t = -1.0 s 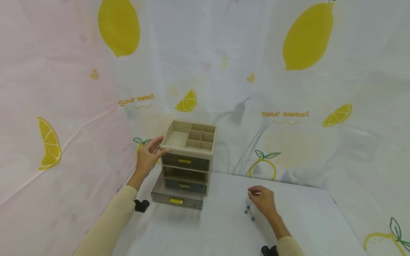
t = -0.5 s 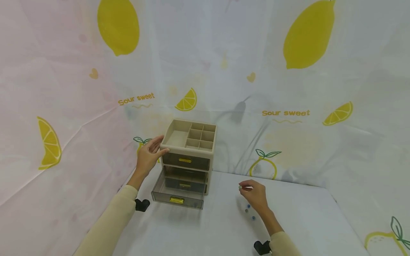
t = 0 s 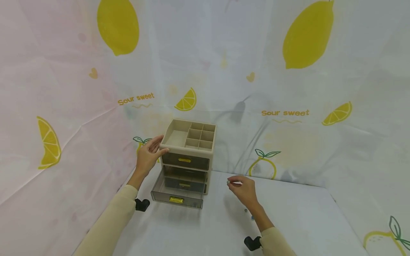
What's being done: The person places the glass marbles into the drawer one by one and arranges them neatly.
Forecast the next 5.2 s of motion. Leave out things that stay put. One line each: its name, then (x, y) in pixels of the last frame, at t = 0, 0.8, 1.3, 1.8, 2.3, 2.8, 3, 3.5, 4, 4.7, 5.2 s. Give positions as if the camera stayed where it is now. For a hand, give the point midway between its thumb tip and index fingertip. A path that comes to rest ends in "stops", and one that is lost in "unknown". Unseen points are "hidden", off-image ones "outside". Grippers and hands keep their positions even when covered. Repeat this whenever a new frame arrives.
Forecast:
clear glass marble: (228, 182) (205, 180) (188, 186) (180, 189) (176, 192) (176, 193) (176, 194) (177, 196) hidden hidden hidden
right hand: (225, 183) (201, 180) (184, 188) (176, 192) (173, 195) (173, 195) (173, 196) (174, 198) (174, 198) (173, 195) (178, 190)

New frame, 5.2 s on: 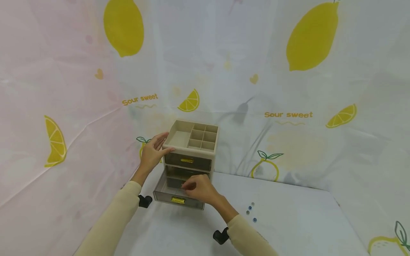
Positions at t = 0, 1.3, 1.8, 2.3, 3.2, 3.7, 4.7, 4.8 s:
pale glass marble: (252, 203) (252, 203) (252, 203) (252, 203) (252, 202) (252, 202) (248, 196) (248, 195)
right hand: (180, 190) (250, 195) (252, 199) (249, 202) (249, 204) (249, 204) (245, 197) (244, 196)

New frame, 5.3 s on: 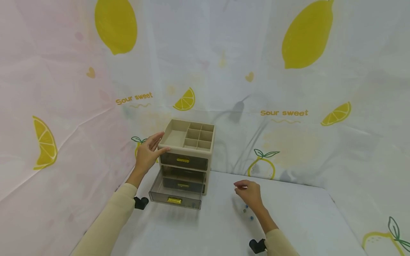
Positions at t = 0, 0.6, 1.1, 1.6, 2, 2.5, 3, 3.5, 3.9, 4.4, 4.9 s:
pale glass marble: (235, 187) (219, 179) (204, 179) (184, 184) (178, 191) (176, 195) (177, 196) (176, 196) hidden hidden hidden
right hand: (232, 188) (215, 180) (199, 180) (180, 185) (173, 192) (173, 197) (174, 199) (173, 199) (172, 198) (172, 196) (174, 189)

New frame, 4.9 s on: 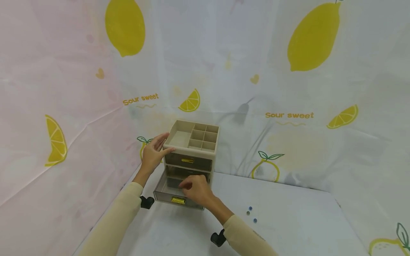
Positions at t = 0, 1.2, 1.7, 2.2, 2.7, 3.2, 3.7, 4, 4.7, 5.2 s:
blue glass marble: (250, 208) (250, 208) (250, 208) (250, 208) (250, 208) (250, 208) (250, 208) (250, 207) (240, 195) (222, 185)
right hand: (178, 189) (238, 189) (247, 197) (246, 205) (246, 208) (246, 208) (246, 208) (246, 206) (235, 195) (217, 186)

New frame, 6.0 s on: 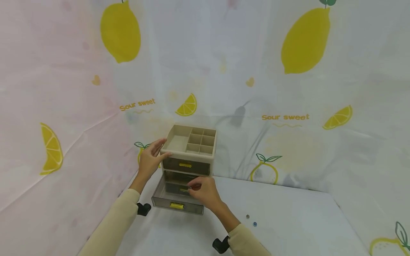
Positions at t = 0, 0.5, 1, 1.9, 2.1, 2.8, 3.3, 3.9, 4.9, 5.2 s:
blue glass marble: (188, 188) (174, 193) (171, 196) (170, 199) (170, 199) hidden hidden hidden hidden hidden
right hand: (184, 189) (169, 195) (167, 197) (167, 201) (167, 201) (167, 202) (169, 198) (182, 192) (236, 198) (245, 206)

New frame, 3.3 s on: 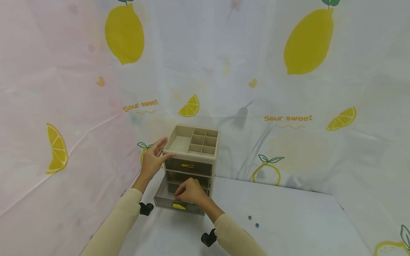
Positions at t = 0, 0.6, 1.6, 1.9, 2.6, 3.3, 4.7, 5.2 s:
greenish glass marble: (250, 218) (250, 218) (250, 218) (250, 218) (250, 218) (250, 218) (250, 218) (242, 208)
dark blue glass marble: (257, 225) (257, 225) (257, 225) (257, 225) (257, 225) (251, 220) (239, 224) (239, 224)
right hand: (172, 198) (184, 192) (238, 198) (247, 207) (256, 222) (254, 224) (245, 213) (240, 211)

